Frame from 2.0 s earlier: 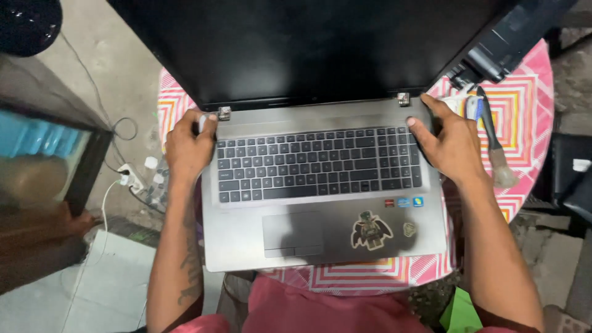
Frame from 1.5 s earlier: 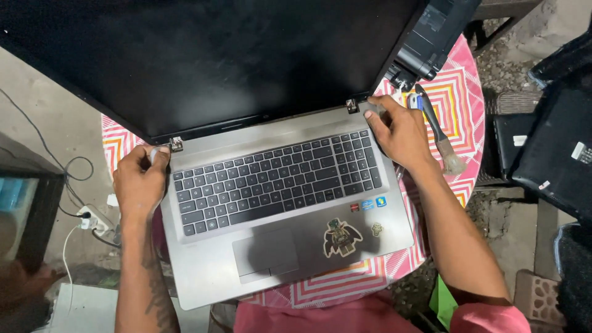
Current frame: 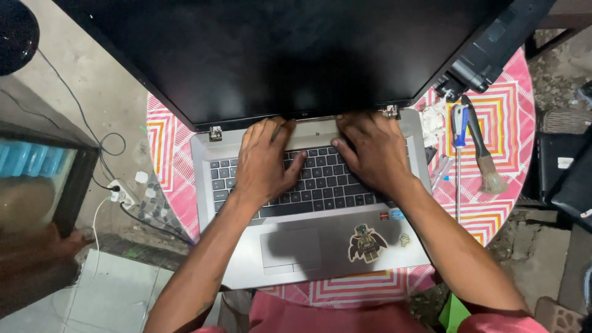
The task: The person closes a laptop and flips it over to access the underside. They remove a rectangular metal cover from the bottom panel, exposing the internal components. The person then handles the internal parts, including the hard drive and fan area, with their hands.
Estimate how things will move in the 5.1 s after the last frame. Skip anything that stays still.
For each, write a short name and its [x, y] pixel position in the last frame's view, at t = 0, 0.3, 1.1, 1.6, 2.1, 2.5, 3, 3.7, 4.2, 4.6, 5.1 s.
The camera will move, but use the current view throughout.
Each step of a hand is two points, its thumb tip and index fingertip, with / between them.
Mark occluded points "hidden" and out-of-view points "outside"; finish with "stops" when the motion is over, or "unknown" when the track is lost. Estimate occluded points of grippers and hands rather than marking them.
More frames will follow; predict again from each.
silver HP laptop: [307, 148] [308, 141] [307, 134] [310, 136] [311, 135] [315, 141] [315, 155] [312, 150] [310, 149] [309, 142] [307, 136]
left hand: [305, 153]/[294, 122] [309, 146]/[296, 121] [311, 139]/[298, 118] [312, 143]/[297, 122] [306, 142]/[290, 143] [311, 135]/[300, 142] [392, 269]/[381, 250] [392, 182]/[371, 184] [343, 108]/[335, 122] [343, 108]/[332, 128] [346, 115]/[325, 127]
right hand: [335, 142]/[339, 125] [332, 140]/[338, 121] [329, 136]/[336, 119] [332, 137]/[341, 121] [344, 129]/[348, 124] [340, 130]/[348, 127] [342, 133]/[352, 135] [346, 133]/[355, 135] [342, 109]/[349, 124] [342, 107]/[347, 122] [345, 110]/[345, 121]

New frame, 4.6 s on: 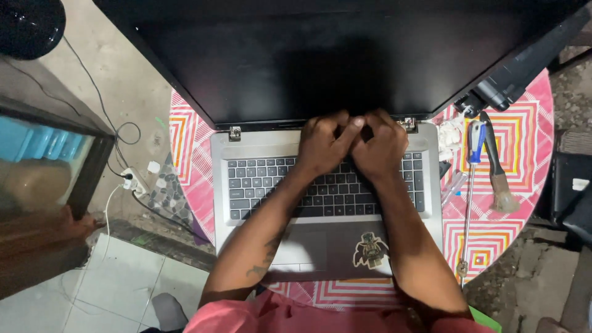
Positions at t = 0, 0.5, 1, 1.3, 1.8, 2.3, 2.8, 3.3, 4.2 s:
silver HP laptop: [324, 148] [322, 141] [325, 150] [328, 151] [325, 143] [327, 149] [326, 159] [327, 169] [326, 170]
left hand: [361, 118]/[348, 136] [363, 125]/[341, 135] [249, 123]/[253, 122] [181, 123]/[180, 127] [190, 119]/[195, 117] [216, 142]/[219, 145] [211, 195]/[219, 193] [217, 228]/[211, 209] [227, 230]/[217, 216]
right hand: [358, 115]/[362, 130] [362, 119]/[360, 129] [353, 118]/[362, 133] [348, 119]/[358, 131] [343, 118]/[355, 128] [346, 121]/[357, 132] [349, 119]/[358, 126] [350, 119]/[360, 131] [330, 285]/[324, 278]

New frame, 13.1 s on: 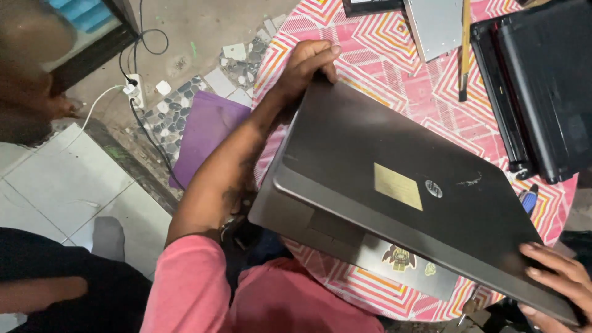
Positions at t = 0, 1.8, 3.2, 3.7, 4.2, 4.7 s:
silver HP laptop: [407, 190] [384, 192] [412, 211] [432, 210] [451, 164] [401, 143]
left hand: [339, 52]/[330, 74] [411, 271]/[392, 287] [281, 161]/[271, 162] [291, 157]/[290, 116] [311, 58]/[326, 32] outside/[288, 3]
right hand: [524, 305]/[532, 274] [433, 296]/[443, 273] [532, 296]/[523, 243] [522, 245]/[540, 242] [543, 269]/[569, 239] [514, 204]/[506, 186]

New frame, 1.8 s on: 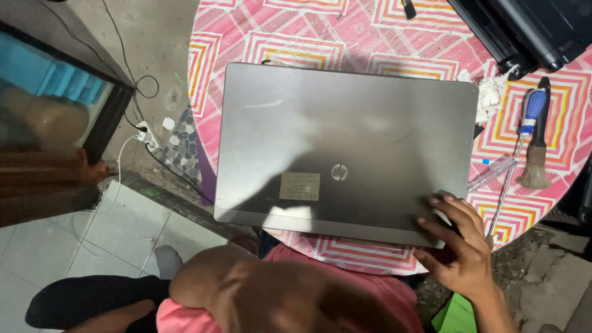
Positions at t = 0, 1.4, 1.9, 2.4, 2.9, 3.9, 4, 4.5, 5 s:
silver HP laptop: [344, 153] [352, 164] [355, 157] [309, 107] [295, 101] [276, 128] stops
left hand: [281, 238]/[268, 258] [217, 160]/[217, 162] [190, 157]/[202, 116] [124, 67]/[160, 29] outside/[150, 12] [175, 66]/[158, 81] [176, 71]/[153, 81] [186, 77]/[174, 81] [171, 91]/[164, 102]
right hand: [419, 247]/[425, 220] [506, 221]/[499, 161] [480, 166]/[494, 157] [472, 191]/[506, 144] [437, 125]/[439, 104] [380, 109]/[396, 88] [379, 110]/[395, 88] [384, 117]/[397, 94] [419, 181]/[425, 157]

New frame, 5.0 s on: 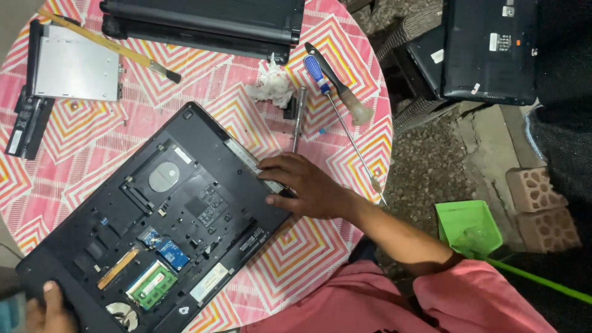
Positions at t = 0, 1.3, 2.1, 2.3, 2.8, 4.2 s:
silver HP laptop: [162, 231] [174, 227] [174, 227] [174, 227] [174, 227] [176, 236]
silver optical drive with black bezel: [76, 63] [76, 63] [76, 66] [71, 70] [61, 132] [292, 138]
left hand: [50, 281]/[57, 291] [47, 138]/[15, 132] [90, 76]/[24, 81] [80, 78]/[18, 87] outside/[4, 144] [195, 114]/[198, 114]
right hand: [269, 200]/[259, 177] [272, 191]/[270, 186] [270, 191]/[269, 187] [270, 191]/[270, 186] [270, 193]/[271, 189] [323, 130]/[318, 108]

